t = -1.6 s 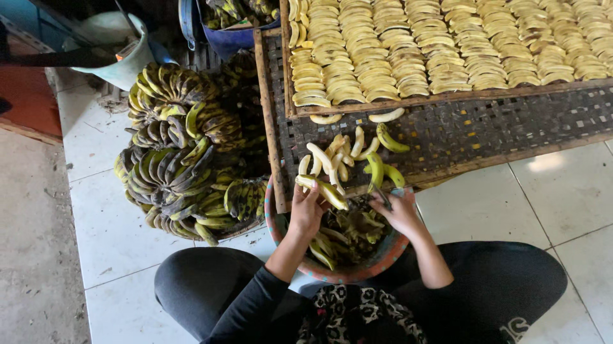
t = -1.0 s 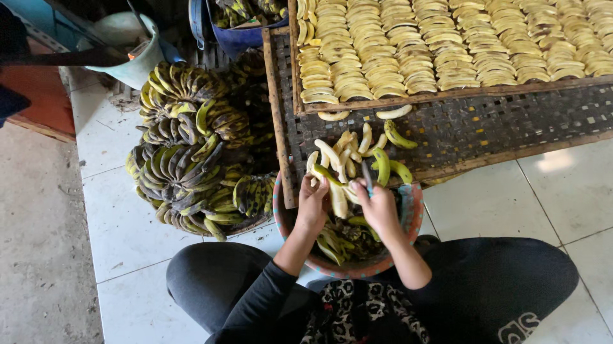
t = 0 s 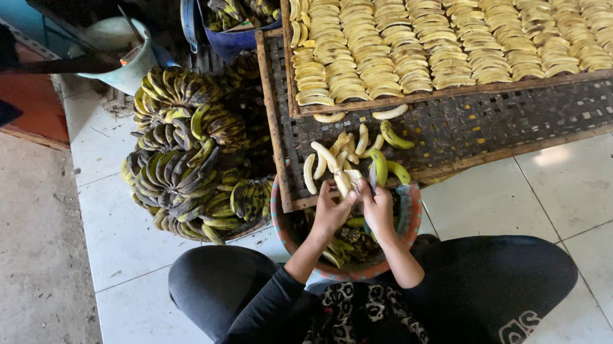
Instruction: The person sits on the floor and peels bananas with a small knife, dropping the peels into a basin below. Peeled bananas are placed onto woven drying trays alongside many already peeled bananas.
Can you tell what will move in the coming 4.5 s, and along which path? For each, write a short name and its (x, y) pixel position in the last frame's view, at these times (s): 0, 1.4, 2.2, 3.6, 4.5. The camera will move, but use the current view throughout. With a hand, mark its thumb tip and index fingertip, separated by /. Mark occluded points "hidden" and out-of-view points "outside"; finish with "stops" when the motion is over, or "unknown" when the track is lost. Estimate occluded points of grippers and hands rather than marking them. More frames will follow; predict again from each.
small knife with turquoise handle: (373, 182) (384, 163) (353, 193) (368, 187) (383, 204)
green banana: (380, 166) (370, 164) (328, 180) (350, 177) (328, 195)
left hand: (349, 190)/(344, 184) (342, 173)/(332, 159) (331, 177)/(331, 174) (352, 189)/(352, 183) (318, 178)/(322, 172)
right hand: (361, 181)/(358, 187) (365, 164)/(374, 162) (355, 199)/(362, 181) (358, 188)/(363, 187) (376, 189)/(369, 191)

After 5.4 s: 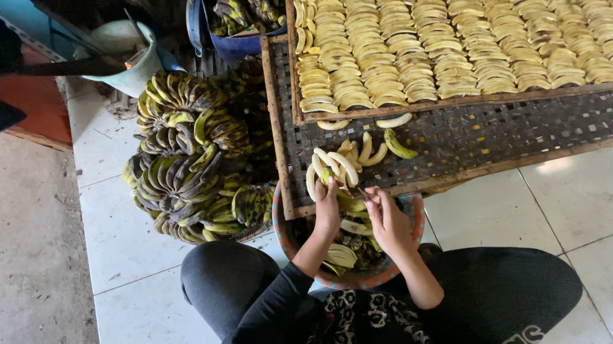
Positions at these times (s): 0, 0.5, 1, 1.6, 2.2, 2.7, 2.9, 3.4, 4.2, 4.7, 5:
small knife with turquoise handle: (367, 196) (369, 191) (359, 193) (366, 202) (372, 209) (377, 220) (377, 219) (405, 167) (386, 185) (373, 197) (356, 207)
curved green banana: (343, 196) (359, 189) (353, 195) (335, 191) (347, 196) (362, 197) (362, 202) (337, 172) hidden hidden hidden
green banana with dark marks: (398, 147) (398, 147) (398, 147) (398, 147) (398, 147) (398, 147) (398, 147) (398, 147) (344, 194) (339, 196) (336, 198)
left hand: (332, 179)/(336, 178) (363, 193)/(363, 179) (351, 204)/(349, 184) (323, 188)/(323, 168) (329, 187)/(339, 174) (352, 197)/(350, 178) (356, 198)/(355, 184) (314, 181)/(319, 173) (324, 187)/(328, 179) (323, 186)/(322, 173) (334, 182)/(334, 167)
right hand: (369, 202)/(370, 192) (369, 196)/(371, 176) (367, 198)/(366, 193) (372, 227)/(378, 231) (367, 193)/(364, 201) (380, 193)/(368, 197) (383, 197)/(372, 204) (390, 166)/(398, 158) (376, 197)/(374, 183) (376, 200)/(370, 193) (364, 209)/(359, 211)

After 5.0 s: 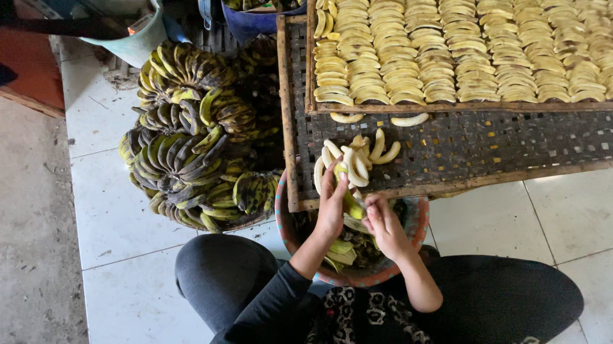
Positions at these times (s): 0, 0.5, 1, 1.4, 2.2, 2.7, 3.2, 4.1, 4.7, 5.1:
small knife with turquoise handle: (362, 204) (423, 181) (400, 202) (401, 208) (393, 167) (393, 179) (447, 205) (283, 211) (275, 177) (272, 171)
green banana with dark marks: (349, 195) (352, 198) (378, 199) (365, 210) (361, 183) (348, 177) (349, 141) stops
left hand: (343, 177)/(343, 160) (360, 192)/(359, 172) (371, 198)/(375, 194) (356, 188)/(367, 191) (327, 164)/(353, 157) (344, 167)/(352, 161) (346, 146)/(341, 138) (186, 167)/(191, 163) (119, 174)/(114, 171) (130, 165)/(130, 158)
right hand: (371, 207)/(365, 208) (431, 184)/(425, 184) (375, 202)/(382, 184) (379, 196)/(383, 190) (369, 162)/(376, 157) (377, 164)/(378, 162) (436, 186)/(439, 186) (273, 216)/(276, 215) (262, 176)/(263, 164) (273, 176)/(271, 164)

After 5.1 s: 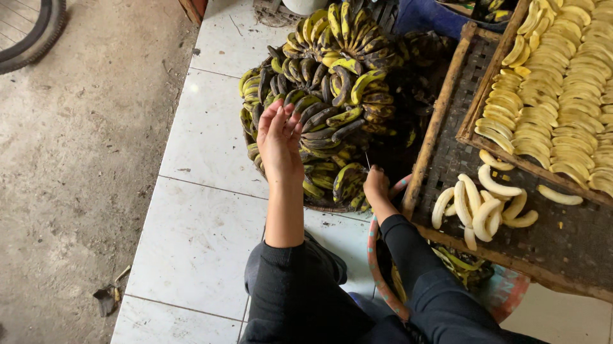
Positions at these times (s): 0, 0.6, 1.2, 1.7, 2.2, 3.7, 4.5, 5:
small knife with turquoise handle: (369, 168) (388, 120) (377, 100) (368, 84) hidden (391, 81) (538, 92) outside
loose yellow-green banana: (362, 83) (362, 83) (341, 94) (343, 94) (379, 107) hidden hidden hidden
bunch of black-spotted yellow bananas: (361, 35) (361, 35) (361, 35) (361, 35) (361, 35) (367, 41) (476, 103) outside
dark-spotted yellow banana: hidden hidden hidden hidden hidden hidden (505, 150) outside
left hand: (278, 110)/(278, 103) (303, 106)/(299, 102) (321, 96)/(321, 93) (322, 98)/(323, 95) (305, 103)/(306, 99) (335, 107)/(338, 105) (364, 98)/(365, 100) (425, 142)/(424, 141)
right hand: (368, 173)/(371, 161) (371, 111)/(376, 108) (344, 96)/(367, 74) (357, 99)/(372, 87) (367, 114)/(380, 107) (358, 57)/(365, 46) (501, 113)/(514, 109) outside

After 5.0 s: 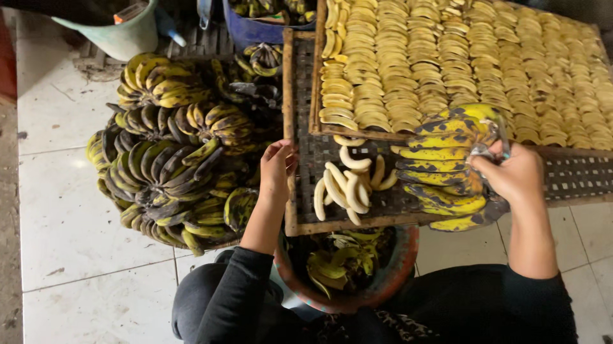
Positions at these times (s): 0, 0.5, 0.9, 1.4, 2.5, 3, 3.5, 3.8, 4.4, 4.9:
small knife with turquoise handle: (505, 148) (474, 203) (475, 235) (408, 272) (460, 262) (443, 254) (427, 259) (418, 262) (400, 268) (373, 237)
bunch of black-spotted yellow bananas: (452, 167) (447, 184) stops
blackened yellow banana: hidden (424, 222) (435, 259) (435, 259) (481, 249) (419, 232) (395, 252) (387, 249) (353, 244) (328, 233)
dark-spotted yellow banana: (465, 222) (440, 214) (443, 218) stops
left hand: (287, 146)/(287, 145) (340, 150)/(339, 148) (391, 215)/(383, 206) (370, 233)/(367, 229) (386, 235)/(386, 228) (401, 236)/(400, 218) (380, 250)/(385, 231) (369, 251)/(379, 234) (344, 249)/(357, 243) (320, 226)/(314, 214)
right hand: (470, 159)/(481, 161) (459, 175)/(460, 179) (485, 207)/(474, 211) (440, 253)/(447, 276) (482, 246)/(480, 250) (428, 245)/(439, 239) (392, 262)/(401, 240) (381, 254)/(389, 240) (399, 238)/(397, 267) (355, 245)/(366, 227)

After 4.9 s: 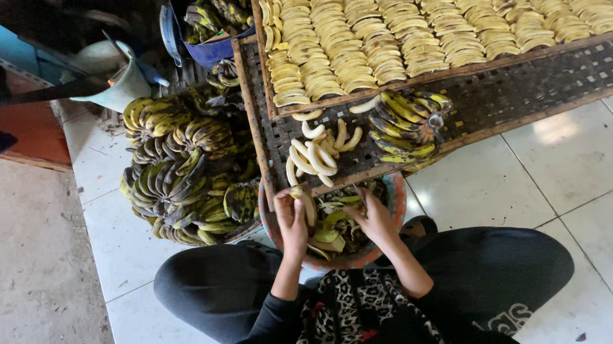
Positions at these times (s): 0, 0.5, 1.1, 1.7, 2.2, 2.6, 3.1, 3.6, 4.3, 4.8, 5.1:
small knife with turquoise handle: (363, 199) (355, 196) (370, 211) (367, 210) (361, 200) (347, 200) (364, 187) (391, 189) (433, 177) (460, 169) (451, 170)
blackened yellow banana: (306, 203) (333, 198) (304, 191) (307, 185) (318, 187) (320, 187) (331, 181) (306, 187) (355, 138) (362, 133) (362, 133)
dark-spotted yellow banana: (408, 160) (408, 160) (408, 160) (408, 160) (408, 160) (408, 160) (408, 160) (408, 160) (408, 160) (419, 160) (415, 182)
left hand: (299, 199)/(292, 190) (340, 200)/(333, 189) (291, 188)/(290, 176) (285, 181)/(288, 166) (293, 177)/(300, 161) (302, 179)/(310, 163) (345, 185)/(331, 171) (315, 188)/(313, 176) (370, 147)/(349, 123) (430, 169)/(415, 167) (395, 168)/(409, 170)
right hand: (347, 210)/(356, 192) (340, 185)/(339, 185) (351, 197)/(352, 192) (347, 201)/(345, 196) (344, 196)/(341, 189) (334, 196)/(339, 189) (350, 185)/(352, 183) (383, 171)/(378, 179) (372, 202)/(379, 201) (444, 164)/(445, 167) (440, 171)/(445, 159)

